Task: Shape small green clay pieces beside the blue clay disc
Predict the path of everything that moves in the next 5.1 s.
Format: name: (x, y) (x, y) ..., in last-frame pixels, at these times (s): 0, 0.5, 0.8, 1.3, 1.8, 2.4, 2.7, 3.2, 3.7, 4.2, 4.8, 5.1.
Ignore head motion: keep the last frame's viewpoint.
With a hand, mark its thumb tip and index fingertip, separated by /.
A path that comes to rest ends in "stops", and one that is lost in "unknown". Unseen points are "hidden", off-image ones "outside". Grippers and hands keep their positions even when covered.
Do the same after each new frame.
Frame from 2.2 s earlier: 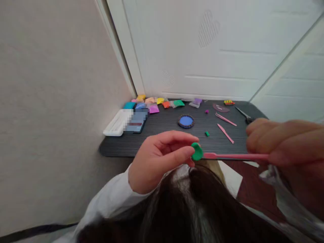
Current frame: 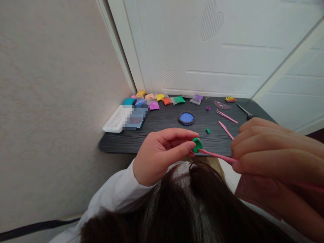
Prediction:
thin pink sculpting tool: (240, 163) (239, 162) (237, 162) (238, 162) (279, 115) (241, 121) (241, 121) (243, 124) (243, 124) (248, 125) stops
flattened green clay piece: (197, 144) (195, 143) (197, 143) (198, 143) (190, 136) (187, 127) (183, 124) (181, 117) (175, 121) stops
flattened green clay piece: hidden hidden hidden hidden hidden (189, 133) (189, 133) (189, 133) (189, 133) (189, 133) (190, 127) (190, 125)
left hand: (197, 145)/(198, 136) (193, 143)/(196, 135) (197, 143)/(198, 134) (197, 143)/(199, 134) (186, 138)/(187, 130) (184, 134)/(182, 127) (181, 131)/(179, 124) (180, 120)/(177, 117) (174, 123)/(173, 122) (174, 123)/(172, 119) (183, 127)/(183, 122) (189, 132)/(188, 125)
right hand: (247, 187)/(249, 189) (250, 177)/(247, 181) (244, 181)/(252, 187) (243, 181)/(251, 188) (285, 112)/(292, 110) (245, 127)/(247, 126) (246, 127)/(245, 126) (246, 127)/(245, 126) (248, 125)/(248, 124) (200, 132)/(198, 127) (193, 128)/(192, 126) (196, 126)/(194, 124)

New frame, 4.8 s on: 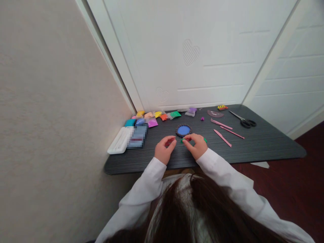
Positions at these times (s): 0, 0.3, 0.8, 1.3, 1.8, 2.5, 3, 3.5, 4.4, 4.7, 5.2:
left hand: (175, 142)/(175, 137) (180, 146)/(180, 139) (178, 146)/(180, 142) stops

